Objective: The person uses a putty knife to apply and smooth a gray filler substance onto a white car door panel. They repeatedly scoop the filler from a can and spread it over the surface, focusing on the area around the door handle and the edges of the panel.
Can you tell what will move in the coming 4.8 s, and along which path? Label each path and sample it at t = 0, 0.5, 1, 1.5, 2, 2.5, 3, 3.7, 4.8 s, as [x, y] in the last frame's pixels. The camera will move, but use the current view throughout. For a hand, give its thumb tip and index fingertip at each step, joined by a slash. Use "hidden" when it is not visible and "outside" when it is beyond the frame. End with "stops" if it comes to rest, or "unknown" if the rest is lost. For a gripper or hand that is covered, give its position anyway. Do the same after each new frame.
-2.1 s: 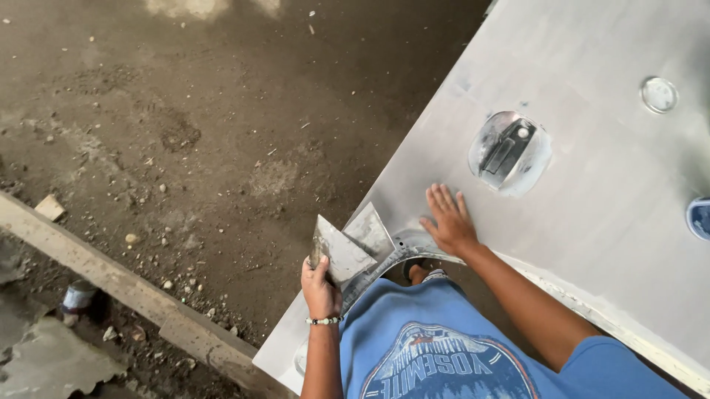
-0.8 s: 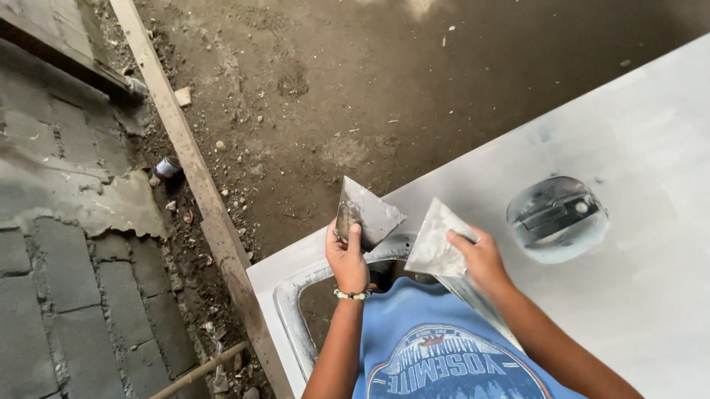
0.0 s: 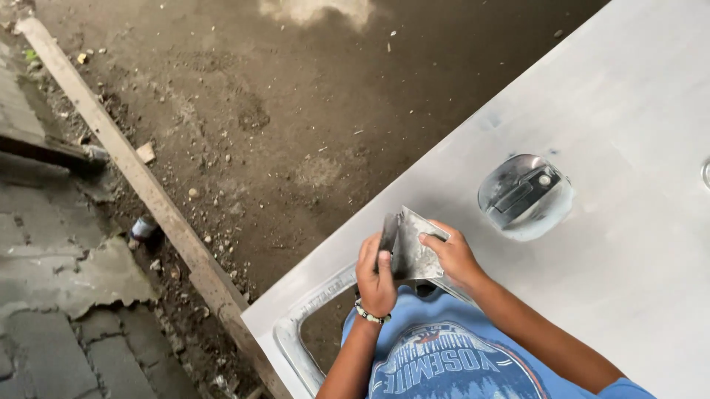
light gray metal putty knife: [388, 236] [365, 227] [360, 233] [361, 223] [372, 238] [325, 232] [320, 230] [315, 224] [300, 233]
dark stained metal putty knife: [419, 245] [404, 218] [382, 250] [391, 258] [421, 222] [402, 167] [397, 166] [328, 211] [346, 197]
left hand: [384, 250]/[387, 232] [352, 239]/[354, 229] [337, 217]/[352, 216] [348, 231]/[356, 222] [361, 237]/[364, 232] [307, 219]/[313, 231] [302, 217]/[311, 225] [296, 209]/[309, 211] [282, 218]/[296, 216]
right hand: [421, 236]/[415, 226] [408, 219]/[407, 204] [388, 255]/[383, 233] [395, 258]/[399, 245] [427, 221]/[432, 211] [405, 175]/[405, 167] [400, 178]/[401, 160] [334, 229]/[333, 208] [348, 219]/[348, 196]

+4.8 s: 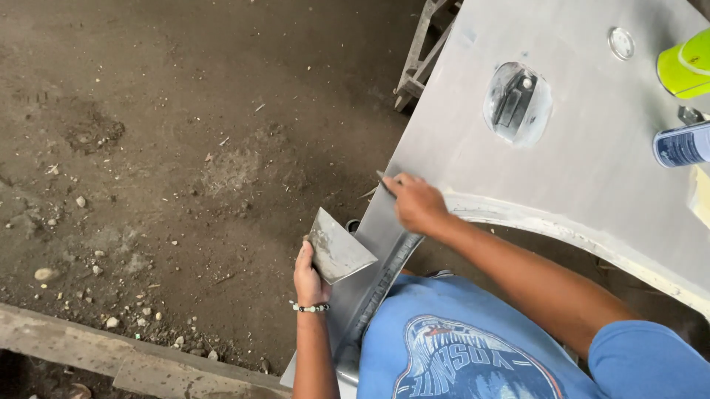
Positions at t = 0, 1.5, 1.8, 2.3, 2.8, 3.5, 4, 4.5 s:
light gray metal putty knife: [336, 248] [333, 251] [331, 253] [330, 253] [332, 254] [329, 253] [329, 257] [350, 256]
dark stained metal putty knife: [386, 182] [392, 212] [405, 202] [444, 159] [445, 195] [453, 177] [452, 134] [413, 179]
left hand: [305, 243]/[318, 234] [302, 248]/[316, 239] [301, 250]/[317, 241] [300, 251]/[315, 243] [303, 251]/[317, 242] [299, 251]/[313, 244] [298, 254]/[314, 245] [326, 253]/[337, 248]
right hand: [403, 202]/[385, 180] [406, 229]/[391, 205] [421, 215]/[403, 195] [461, 174]/[442, 157] [465, 212]/[444, 190] [469, 187]/[448, 172] [468, 146]/[449, 129] [427, 194]/[412, 175]

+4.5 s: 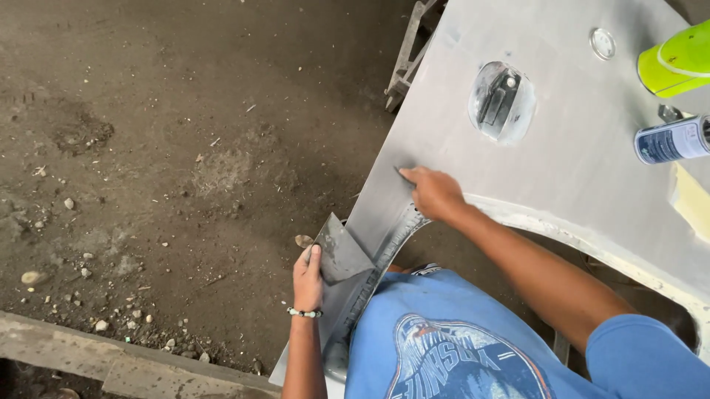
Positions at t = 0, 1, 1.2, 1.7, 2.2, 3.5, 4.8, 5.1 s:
light gray metal putty knife: [341, 252] [342, 270] [341, 276] [329, 292] [328, 289] [318, 297] [311, 280] [332, 247]
dark stained metal putty knife: [404, 175] [377, 195] [361, 227] [372, 213] [341, 229] [389, 227] [382, 246] [382, 264]
left hand: [316, 248]/[328, 244] [323, 273]/[319, 252] [321, 276]/[319, 257] [304, 293]/[300, 269] [303, 289]/[300, 265] [294, 296]/[287, 271] [288, 281]/[277, 268] [313, 249]/[301, 239]
right hand: [418, 190]/[403, 171] [392, 213]/[379, 190] [377, 246]/[362, 222] [388, 228]/[370, 209] [361, 245]/[344, 226] [398, 240]/[384, 220] [385, 251]/[375, 233] [394, 268]/[385, 246]

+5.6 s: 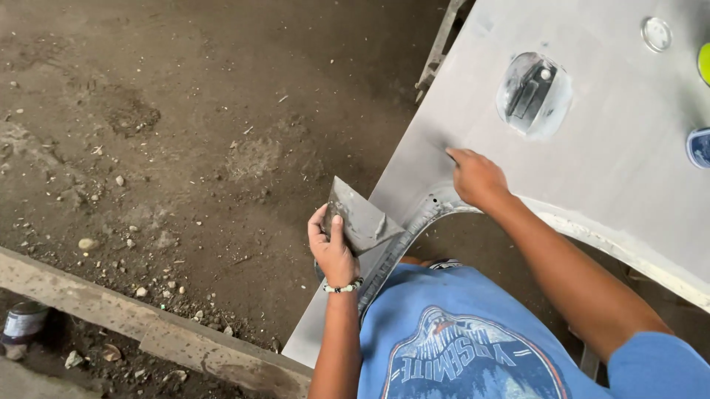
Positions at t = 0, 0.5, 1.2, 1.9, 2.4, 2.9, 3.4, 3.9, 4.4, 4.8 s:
light gray metal putty knife: [359, 218] [347, 229] [326, 238] [403, 164] [611, 118] [700, 160] [696, 132] [679, 132] [666, 136] [659, 142]
dark stained metal putty knife: [451, 155] [391, 230] [377, 226] [499, 176] [681, 166] outside outside outside [686, 195] [682, 202]
flat metal stirring stick: hidden hidden hidden hidden outside outside outside [666, 160] [628, 169] [628, 169]
left hand: [337, 217]/[328, 206] [320, 229]/[310, 221] [305, 244]/[294, 236] [380, 169]/[368, 160] [596, 118]/[586, 114] [691, 163]/[687, 157] [689, 132]/[684, 126] [672, 130]/[665, 125] [660, 132]/[653, 128] [654, 137]/[647, 133]
right hand: [459, 169]/[449, 150] [405, 240]/[388, 224] [392, 233]/[375, 222] [509, 178]/[498, 164] [678, 190]/[696, 160] [708, 195]/outside outside outside [704, 190]/[698, 193] [702, 199]/[690, 195]

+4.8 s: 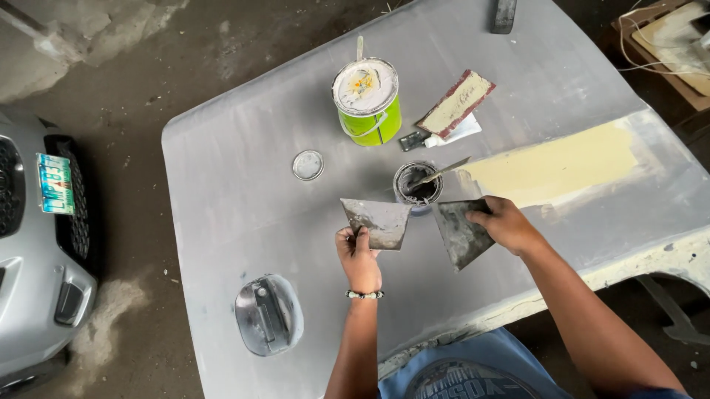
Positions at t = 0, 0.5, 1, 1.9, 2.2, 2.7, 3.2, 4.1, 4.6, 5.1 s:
light gray metal putty knife: [376, 223] [385, 223] [385, 217] [404, 197] [427, 183] [423, 182] [416, 175] [414, 176] [411, 177] [392, 184]
dark stained metal putty knife: [461, 229] [461, 222] [454, 213] [416, 198] [441, 188] [433, 172] [426, 167] [422, 166] [423, 167] [410, 174]
left hand: [363, 231]/[356, 233] [372, 231]/[364, 235] [372, 225]/[366, 229] [413, 213]/[405, 203] [440, 183]/[431, 165] [410, 174]/[429, 167] [396, 166]/[422, 161] [395, 162]/[421, 158] [390, 163]/[417, 158] [373, 171]/[390, 157]
right hand: [470, 214]/[468, 205] [468, 204]/[466, 190] [464, 198]/[463, 196] [433, 229]/[424, 203] [449, 216]/[438, 188] [446, 205]/[431, 173] [436, 207]/[422, 175] [431, 209]/[419, 179] [430, 208]/[417, 176] [434, 217]/[418, 191]

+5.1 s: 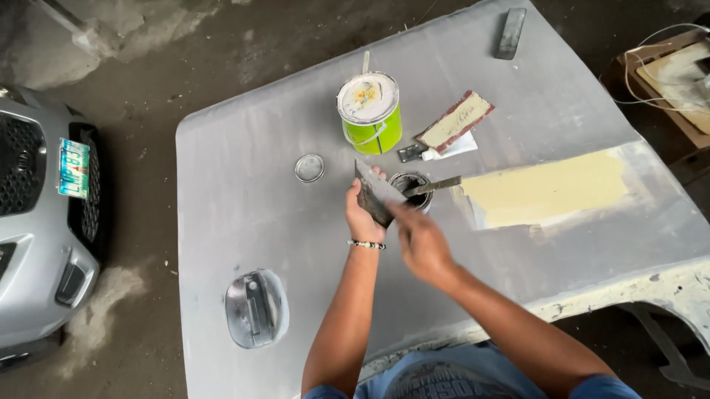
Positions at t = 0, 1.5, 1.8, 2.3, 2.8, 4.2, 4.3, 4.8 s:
light gray metal putty knife: [373, 196] [392, 197] [398, 204] [394, 210] [392, 238] [438, 275] [438, 286] [366, 343]
dark stained metal putty knife: [384, 188] [402, 194] [415, 203] [412, 203] [429, 237] [434, 220] [420, 247] [393, 328]
left hand: [354, 183]/[372, 171] [387, 198]/[393, 178] [380, 202]/[399, 184] [378, 210]/[391, 191] [382, 230]/[388, 224] [429, 257]/[437, 256] [424, 269]/[432, 263] [346, 344]/[361, 330]
right hand: [405, 231]/[391, 206] [421, 226]/[406, 198] [433, 231]/[415, 202] [430, 225]/[411, 201] [453, 251]/[436, 233] [436, 202]/[428, 202] [418, 232]/[411, 234] [375, 308]/[378, 308]

